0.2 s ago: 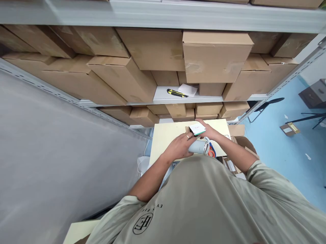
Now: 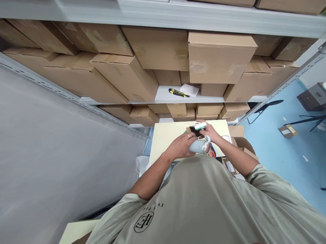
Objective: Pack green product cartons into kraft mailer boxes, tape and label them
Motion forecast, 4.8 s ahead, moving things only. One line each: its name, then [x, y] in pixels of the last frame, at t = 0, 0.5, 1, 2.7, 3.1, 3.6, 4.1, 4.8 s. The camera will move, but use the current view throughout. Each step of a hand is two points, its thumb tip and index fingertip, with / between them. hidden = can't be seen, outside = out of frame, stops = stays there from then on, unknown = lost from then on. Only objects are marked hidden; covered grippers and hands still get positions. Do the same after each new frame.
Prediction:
pale blue tumbler with metal lid: [199, 146] [192, 135] [180, 124] [194, 136] [182, 127] [184, 128] [190, 134] [197, 141]
green product carton: [198, 128] [200, 128] [194, 136] [190, 125] [194, 134] [195, 133] [194, 142] [196, 142]
left hand: [193, 151]/[198, 142] [194, 144]/[191, 136] [187, 124]/[185, 121] [190, 145]/[195, 136] [189, 126]/[182, 127] [194, 135]/[188, 124] [196, 142]/[193, 131] [194, 142]/[195, 139]
right hand: [198, 132]/[194, 122] [198, 132]/[195, 128] [194, 136]/[191, 132] [196, 138]/[192, 131] [198, 137]/[194, 132] [197, 136]/[192, 128] [197, 139]/[190, 130] [198, 140]/[194, 131]

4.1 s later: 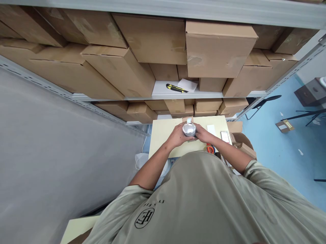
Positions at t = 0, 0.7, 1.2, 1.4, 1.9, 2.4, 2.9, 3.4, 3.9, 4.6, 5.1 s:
pale blue tumbler with metal lid: [189, 129] [196, 137] [199, 137] [199, 138] [200, 140] [199, 138] hidden hidden hidden hidden hidden
green product carton: [193, 138] [195, 138] [198, 138] [199, 140] [199, 139] [198, 139] [199, 138] [202, 140] [202, 139] [201, 140] [195, 130]
left hand: [195, 137]/[192, 127] [193, 138]/[194, 135] [196, 139]/[198, 136] [197, 137]/[199, 131] [198, 138]/[202, 135] [194, 144]/[199, 138] [199, 138]/[195, 124] [201, 143]/[204, 138] [201, 143]/[204, 139] [199, 141]/[206, 136] [188, 125]/[187, 125]
right hand: [196, 135]/[189, 126] [196, 136]/[192, 127] [202, 134]/[202, 134] [202, 132]/[202, 135] [204, 133]/[203, 136] [204, 136]/[202, 133] [203, 143]/[200, 139] [203, 142]/[204, 134] [205, 141]/[203, 134] [207, 146]/[210, 133] [209, 135]/[210, 127]

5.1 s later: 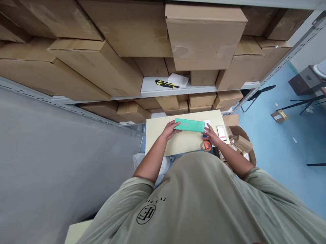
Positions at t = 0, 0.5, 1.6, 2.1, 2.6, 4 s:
green product carton: [190, 126] [189, 120] [169, 135] [167, 136] [155, 130] [154, 129]
left hand: [182, 122]/[180, 122] [179, 116]/[178, 112] [168, 125]/[167, 126] [169, 132]/[157, 131] [162, 130]/[156, 129] [177, 169]/[172, 169]
right hand: [204, 131]/[205, 123] [205, 118]/[198, 120] [202, 138]/[207, 142] [210, 148]/[212, 150] [211, 150]/[212, 150] [208, 143]/[212, 145]

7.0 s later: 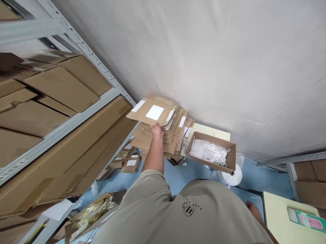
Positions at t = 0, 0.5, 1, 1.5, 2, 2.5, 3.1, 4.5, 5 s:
kraft mailer box with white labels: [152, 111] [212, 116] [275, 166] outside outside outside outside outside outside
left hand: [158, 117]/[155, 116] [190, 126]/[190, 122] [250, 150]/[249, 143] outside outside outside outside outside outside
right hand: [242, 204]/[250, 209] [254, 170]/[251, 168] [306, 220]/[313, 210] outside outside outside outside outside outside

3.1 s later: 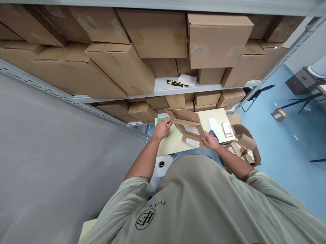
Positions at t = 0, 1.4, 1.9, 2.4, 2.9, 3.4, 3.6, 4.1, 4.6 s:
kraft mailer box with white labels: [187, 127] [193, 131] [193, 131] [193, 131] [195, 136] [193, 136] [193, 135] [193, 132] [191, 133]
blue and orange tape dispenser: [213, 136] [213, 136] [213, 136] [213, 136] [213, 137] [214, 138] [213, 138] [216, 134] [197, 123]
left hand: [172, 122]/[172, 124] [190, 142]/[189, 143] [190, 141]/[189, 144] [186, 136]/[181, 124] [190, 146]/[188, 135] [190, 147]/[191, 134] [187, 146]/[190, 132] [185, 142]/[190, 127] [187, 141]/[186, 126]
right hand: [201, 138]/[198, 132] [207, 136]/[205, 133] [206, 135]/[205, 132] [205, 132]/[205, 128] [212, 133]/[213, 130] [215, 142]/[218, 137] [214, 141]/[216, 138] [217, 136]/[217, 132] [200, 126]/[199, 118]

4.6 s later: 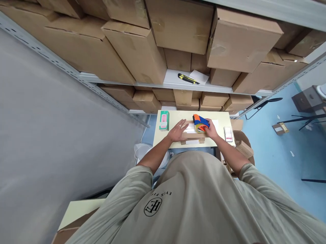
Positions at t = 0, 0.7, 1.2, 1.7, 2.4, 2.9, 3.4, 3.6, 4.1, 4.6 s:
kraft mailer box with white labels: [193, 132] [191, 132] [190, 112] [199, 130] [194, 134] stops
blue and orange tape dispenser: [201, 123] [201, 125] [213, 118] [212, 125] [204, 126] [200, 127] [200, 127] [200, 128] [198, 127] [203, 127]
left hand: [187, 139]/[189, 124] [189, 136]/[184, 123] [184, 126]/[184, 110] [188, 140]/[194, 124] [186, 139]/[192, 124] [187, 127]/[183, 122] [193, 124]/[192, 126] [193, 126]/[191, 126] [187, 126]/[183, 126] [176, 127]/[172, 128]
right hand: [203, 127]/[204, 119] [203, 129]/[204, 122] [213, 123]/[217, 117] [214, 129]/[216, 121] [209, 129]/[208, 120] [206, 131]/[203, 122] [206, 131]/[204, 122] [206, 131]/[203, 123] [206, 130]/[201, 122] [211, 130]/[207, 122]

